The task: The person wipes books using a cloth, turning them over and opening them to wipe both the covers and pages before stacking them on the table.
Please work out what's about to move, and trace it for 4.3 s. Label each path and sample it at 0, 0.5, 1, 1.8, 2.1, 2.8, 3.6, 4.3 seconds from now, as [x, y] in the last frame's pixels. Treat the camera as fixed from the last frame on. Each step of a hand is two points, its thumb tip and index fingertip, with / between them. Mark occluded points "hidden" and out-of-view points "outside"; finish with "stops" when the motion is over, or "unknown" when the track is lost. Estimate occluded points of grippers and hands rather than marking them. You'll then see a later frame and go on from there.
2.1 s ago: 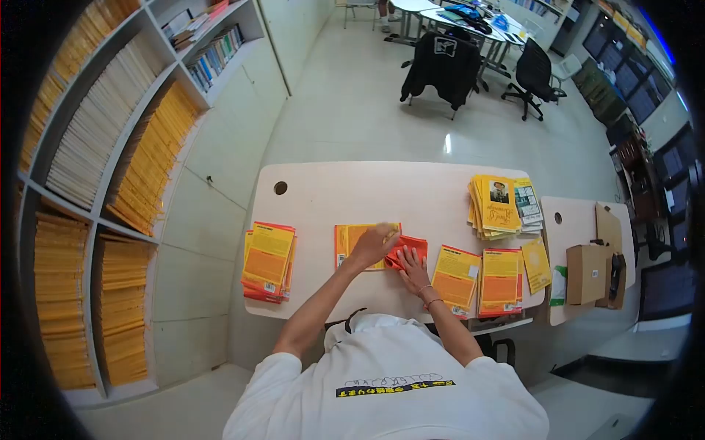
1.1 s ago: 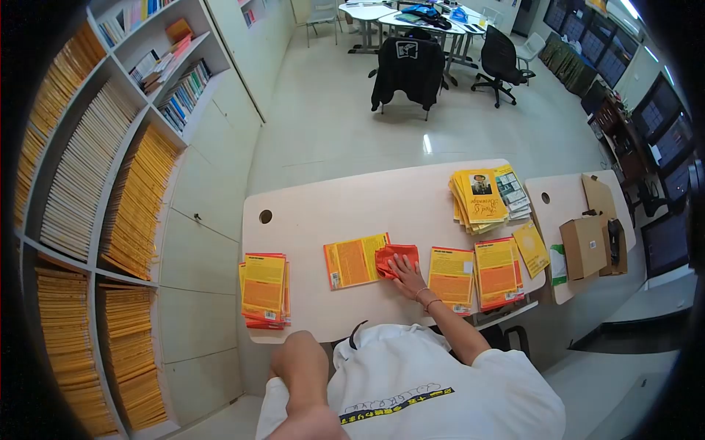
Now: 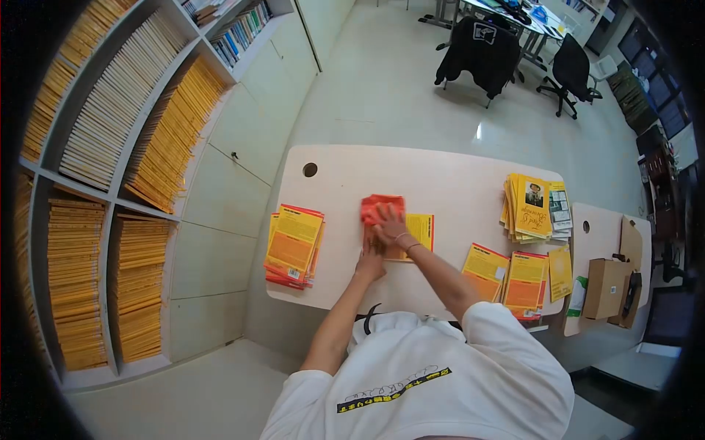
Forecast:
red cloth: [382, 209] [443, 226] [441, 232] [422, 238] [447, 211] [443, 226] [361, 272] [338, 250]
yellow and orange food product book: [401, 236] [399, 237] [402, 239] [413, 229] [440, 255] [415, 256] [301, 242] [283, 235]
left hand: [382, 270]/[383, 242] [401, 256]/[393, 244] [411, 250]/[408, 244] [401, 227]/[408, 231] [415, 228]/[425, 234] [393, 236]/[402, 240] [280, 240]/[277, 242] [310, 250]/[300, 236]
right hand: [376, 229]/[372, 214] [435, 243]/[435, 226] [444, 244]/[435, 243] [417, 256]/[420, 233] [425, 239]/[430, 210] [454, 218]/[436, 219] [363, 255]/[360, 264] [344, 230]/[342, 240]

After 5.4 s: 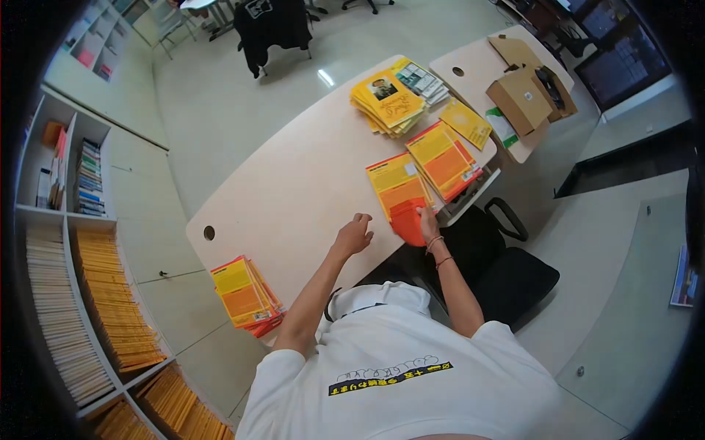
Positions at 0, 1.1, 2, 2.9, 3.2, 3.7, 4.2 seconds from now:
red cloth: [409, 221] [379, 223] [387, 219] [383, 200] [369, 185] [308, 228] [321, 223]
yellow and orange book with white sticker: [399, 189] [349, 210] [320, 239] [322, 240] [320, 234] [317, 236] [325, 251]
yellow and orange book: hidden hidden [364, 198] [369, 182] [374, 186] stops
left hand: [367, 232]/[368, 219] [360, 241]/[351, 223] [325, 238]/[297, 230] [314, 244]/[301, 238] [309, 245]/[298, 238] [296, 240]/[288, 230] [318, 252]/[302, 234]
right hand: [407, 208]/[402, 215] [379, 207]/[378, 210] [389, 200]/[389, 199] [393, 185]/[388, 181] [374, 201]/[369, 192] [313, 246]/[297, 223] [319, 240]/[304, 216]

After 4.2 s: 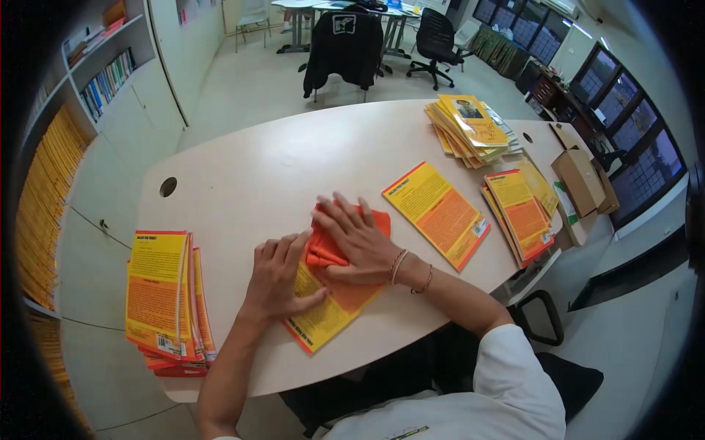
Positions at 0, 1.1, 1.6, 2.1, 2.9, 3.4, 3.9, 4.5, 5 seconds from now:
red cloth: [345, 236] [312, 305] [311, 313] [312, 319] [326, 267] [323, 280] [318, 287] [312, 245] [303, 322]
left hand: [321, 283]/[310, 232] [260, 243]/[273, 223] [253, 240]/[272, 223] [248, 238]/[271, 223] [246, 237]/[271, 223] [246, 238]/[271, 223] [240, 237]/[269, 221] [196, 226]/[232, 210] [225, 236]/[257, 224]
right hand: [328, 265]/[321, 213] [313, 335]/[275, 308] [315, 340]/[276, 323] [320, 345]/[283, 333] [326, 302]/[293, 281] [328, 315]/[293, 295] [320, 320]/[287, 297] [290, 274]/[277, 232] [293, 358]/[263, 322]

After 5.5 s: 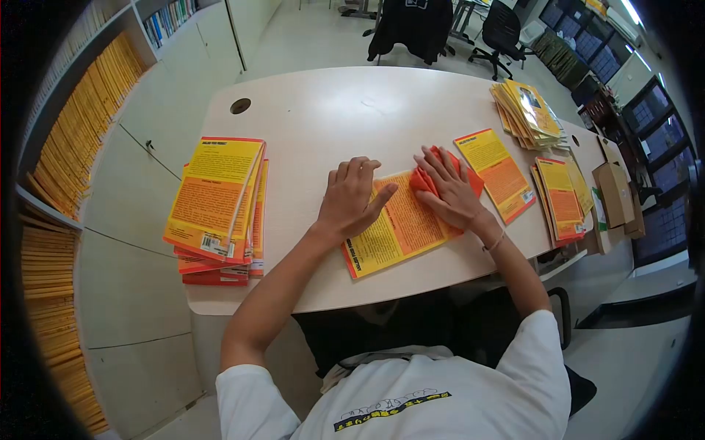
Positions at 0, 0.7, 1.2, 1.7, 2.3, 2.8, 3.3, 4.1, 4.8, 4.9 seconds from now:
red cloth: [445, 179] [429, 152] [431, 153] [430, 153] hidden hidden [430, 154] [374, 222] [427, 157] [427, 156]
left hand: [397, 189]/[375, 170] [401, 213]/[377, 178] [456, 271]/[429, 177] outside outside outside outside [314, 143]/[332, 146] [387, 186]/[371, 179] [400, 205]/[380, 181]
right hand: [418, 194]/[418, 158] [403, 159]/[403, 136] stops

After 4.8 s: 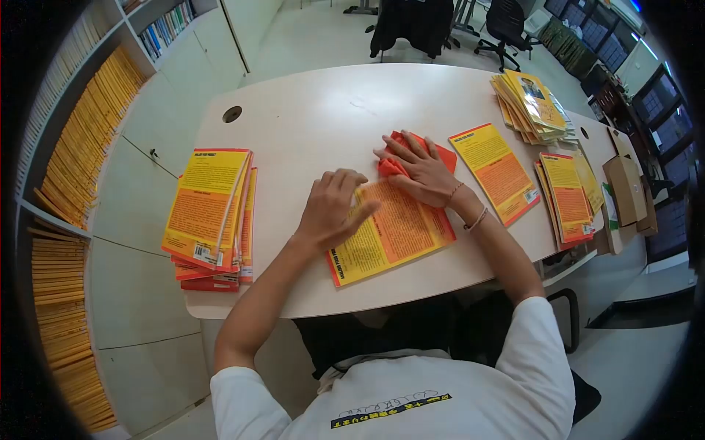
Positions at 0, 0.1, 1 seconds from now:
yellow and orange book with white sticker: [387, 229] [387, 228] [359, 201]
left hand: [370, 192]/[356, 184] [386, 211]/[365, 186] [358, 158]/[331, 172]

